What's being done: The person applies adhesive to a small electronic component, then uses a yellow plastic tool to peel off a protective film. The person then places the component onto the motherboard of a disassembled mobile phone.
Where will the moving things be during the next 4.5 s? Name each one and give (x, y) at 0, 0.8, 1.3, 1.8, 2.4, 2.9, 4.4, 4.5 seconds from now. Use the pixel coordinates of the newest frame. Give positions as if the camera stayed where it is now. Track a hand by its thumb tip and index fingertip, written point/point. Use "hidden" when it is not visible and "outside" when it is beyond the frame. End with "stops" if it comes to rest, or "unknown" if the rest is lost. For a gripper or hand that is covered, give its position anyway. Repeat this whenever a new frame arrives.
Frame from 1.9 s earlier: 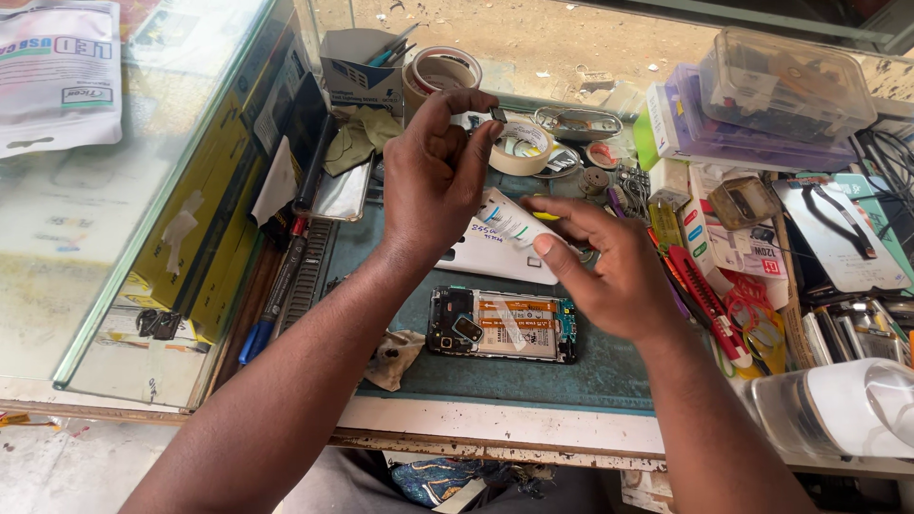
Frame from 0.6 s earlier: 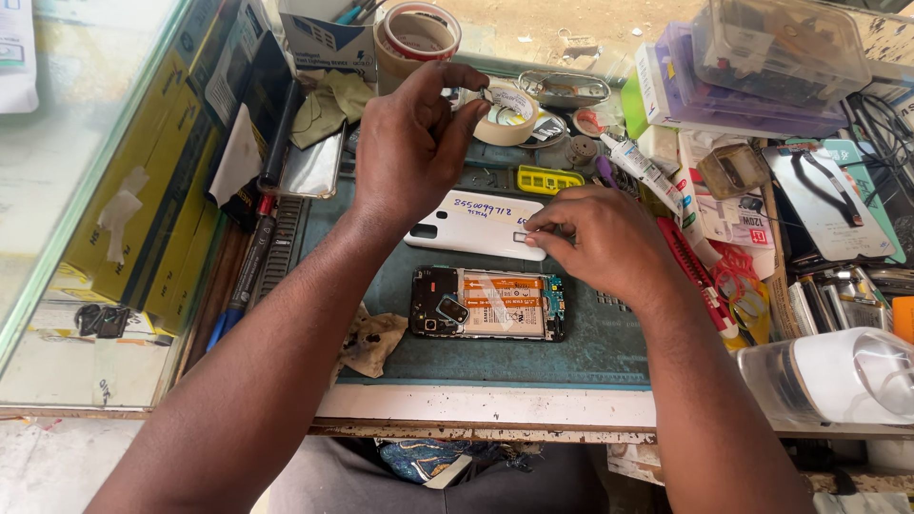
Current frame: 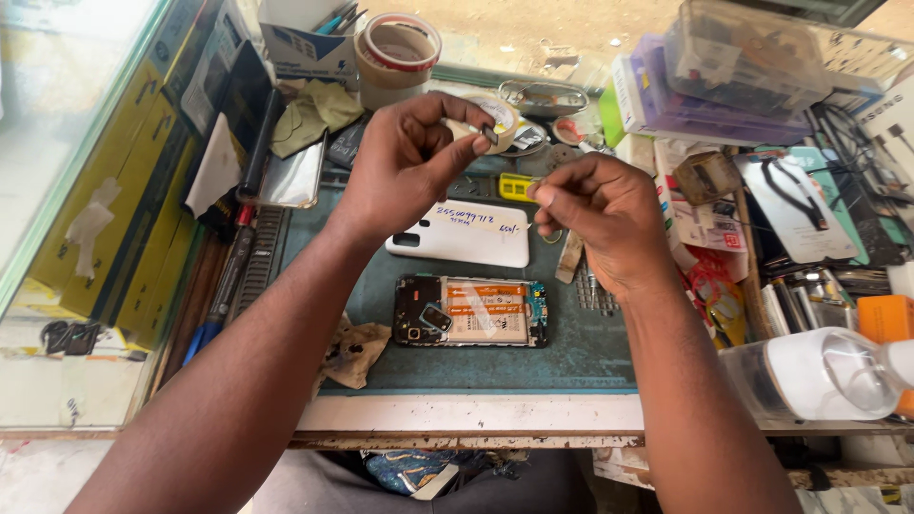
small black and silver phone speaker: (490, 134) (505, 158) (507, 162) (509, 169) (518, 192) (521, 191) (522, 172) (522, 172)
thin black rectangular gasket: (531, 187) (560, 156) (558, 157) (540, 171) (529, 175) (532, 181) (523, 172) (523, 172)
left hand: (486, 143)/(488, 125) (501, 169)/(503, 150) (503, 173)/(505, 153) (505, 177)/(508, 160) (511, 198)/(516, 186) (511, 199)/(517, 185) (513, 186)/(517, 159) (513, 186)/(517, 160)
right hand: (547, 192)/(550, 184) (585, 168)/(583, 148) (579, 176)/(579, 158) (551, 181)/(557, 165) (547, 181)/(543, 163) (550, 191)/(544, 171) (531, 192)/(539, 165) (528, 192)/(537, 166)

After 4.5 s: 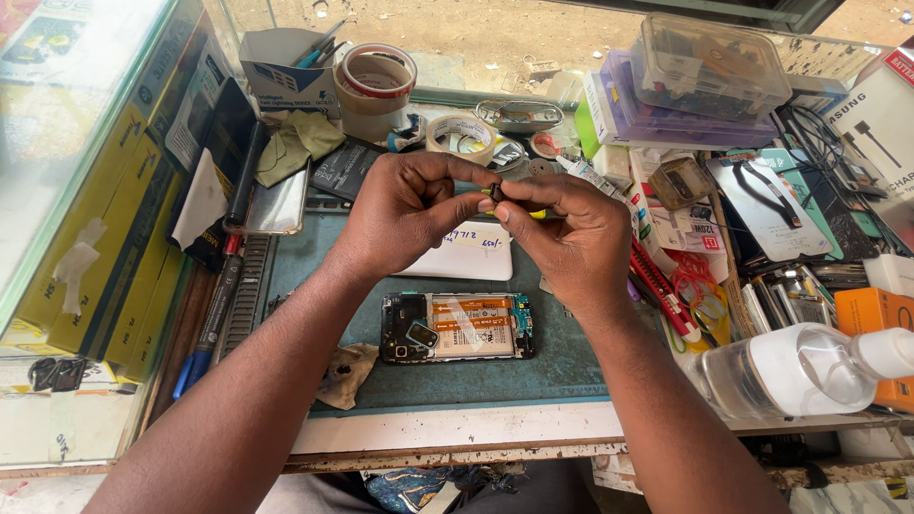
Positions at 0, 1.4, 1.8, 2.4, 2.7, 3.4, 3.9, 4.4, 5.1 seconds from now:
small black and silver phone speaker: (496, 193) (496, 198) (493, 204) (493, 206) (494, 206) (496, 204) (503, 203) (504, 210) (502, 213)
left hand: (487, 206)/(491, 181) (486, 206)/(496, 193) (484, 209)/(495, 197) (485, 207)/(488, 204) (484, 207)/(490, 204) stops
right hand: (503, 212)/(508, 187) (501, 218)/(505, 183) (497, 224)/(501, 195) (495, 225)/(498, 192) (495, 222)/(496, 192) (509, 215)/(514, 208) (513, 213)/(523, 200) (514, 220)/(524, 209) (515, 222)/(521, 210)

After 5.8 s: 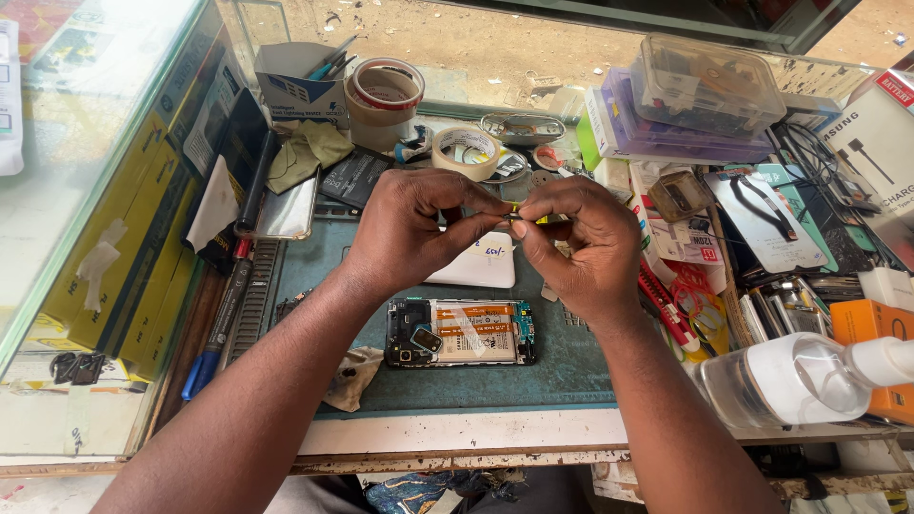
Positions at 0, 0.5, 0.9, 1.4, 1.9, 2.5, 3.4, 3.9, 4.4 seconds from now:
left hand: (495, 223)/(498, 210) (499, 224)/(507, 190) (498, 225)/(510, 192) (493, 215)/(500, 219) (499, 218)/(502, 218) (498, 224)/(505, 220) (501, 229)/(501, 219) (497, 225)/(499, 214) (506, 221)/(514, 179)
right hand: (519, 226)/(530, 215) (520, 225)/(530, 217) (522, 226)/(531, 222) (520, 223)/(520, 220) (515, 223)/(522, 202) (516, 223)/(523, 205) (533, 223)/(544, 201) (535, 219)/(540, 201) (542, 211)/(556, 192)

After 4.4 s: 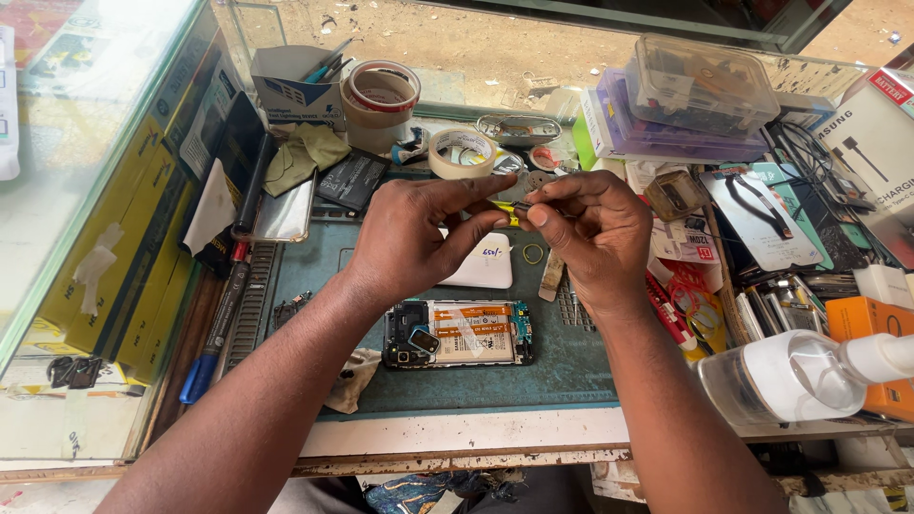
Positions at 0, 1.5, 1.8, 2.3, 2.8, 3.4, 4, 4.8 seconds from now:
small black and silver phone speaker: (520, 210) (507, 207) (506, 203) (501, 208) (505, 216) (505, 221) (506, 222) (498, 212)
left hand: (503, 222)/(510, 181) (499, 220)/(503, 187) (497, 218)/(507, 192) (491, 215)/(497, 195) (495, 232)/(504, 215) (496, 232)/(504, 227) (493, 225)/(498, 228) (484, 216)/(494, 219)
right hand: (539, 212)/(552, 194) (517, 222)/(528, 194) (517, 226)/(534, 189) (525, 216)/(530, 198) (520, 219)/(524, 211) (512, 225)/(516, 213) (507, 232)/(511, 208) (507, 235)/(523, 188)

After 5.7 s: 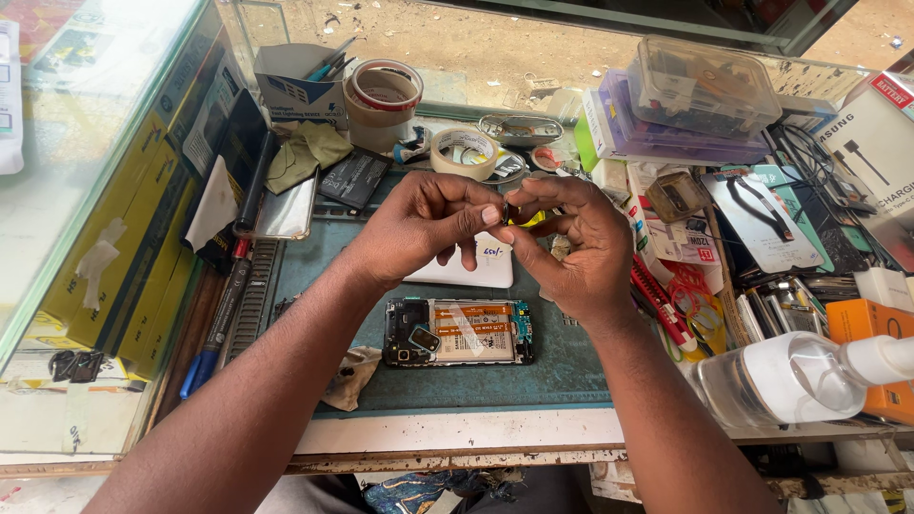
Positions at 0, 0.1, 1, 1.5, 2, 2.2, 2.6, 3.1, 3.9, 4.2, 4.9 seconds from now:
left hand: (494, 211)/(504, 219) (495, 216)/(503, 221) (490, 205)/(498, 208) (490, 203)/(497, 219) (491, 214)/(487, 208) (494, 217)/(492, 198) (500, 219)/(501, 195) (498, 220)/(503, 198) (496, 225)/(497, 206) (485, 219)/(492, 196) (491, 206)/(496, 192)
right hand: (511, 232)/(530, 186) (509, 232)/(525, 188) (513, 215)/(513, 195) (500, 225)/(505, 190) (513, 218)/(525, 170) (514, 218)/(527, 171) (515, 217)/(524, 180) (518, 213)/(522, 200) (515, 214)/(518, 202) (516, 212)/(520, 194) (517, 210)/(521, 193)

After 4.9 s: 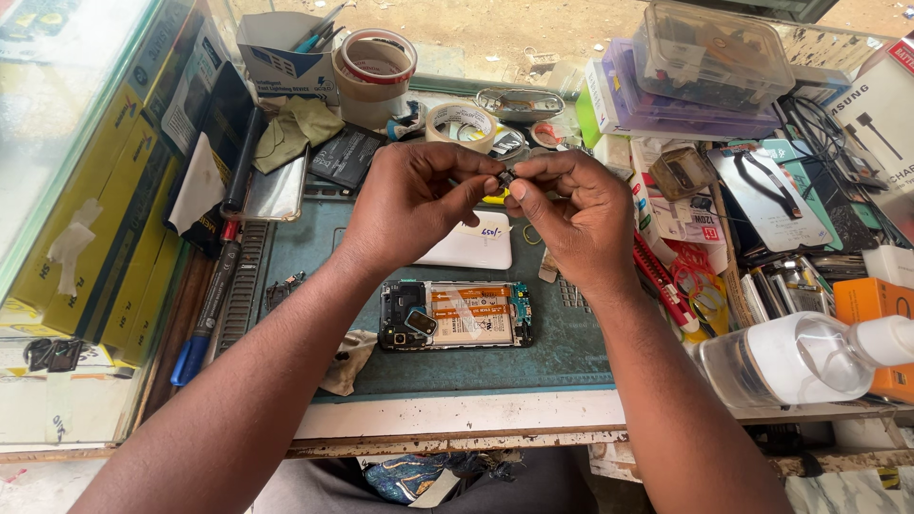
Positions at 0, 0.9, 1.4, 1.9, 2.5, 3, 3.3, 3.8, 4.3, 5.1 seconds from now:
left hand: (492, 184)/(496, 170) (498, 195)/(498, 190) (493, 198)/(495, 192) (493, 193)/(497, 181) (493, 186)/(498, 174) (493, 186)/(495, 166) (493, 187)/(495, 165) (493, 185)/(496, 162) (491, 184)/(501, 170) (493, 185)/(503, 171)
right hand: (518, 189)/(522, 171) (517, 191)/(519, 177) (516, 196)/(518, 180) (519, 190)/(524, 180) (522, 190)/(528, 174) (527, 196)/(533, 185) (526, 196)/(531, 186) (524, 197)/(531, 189) stops

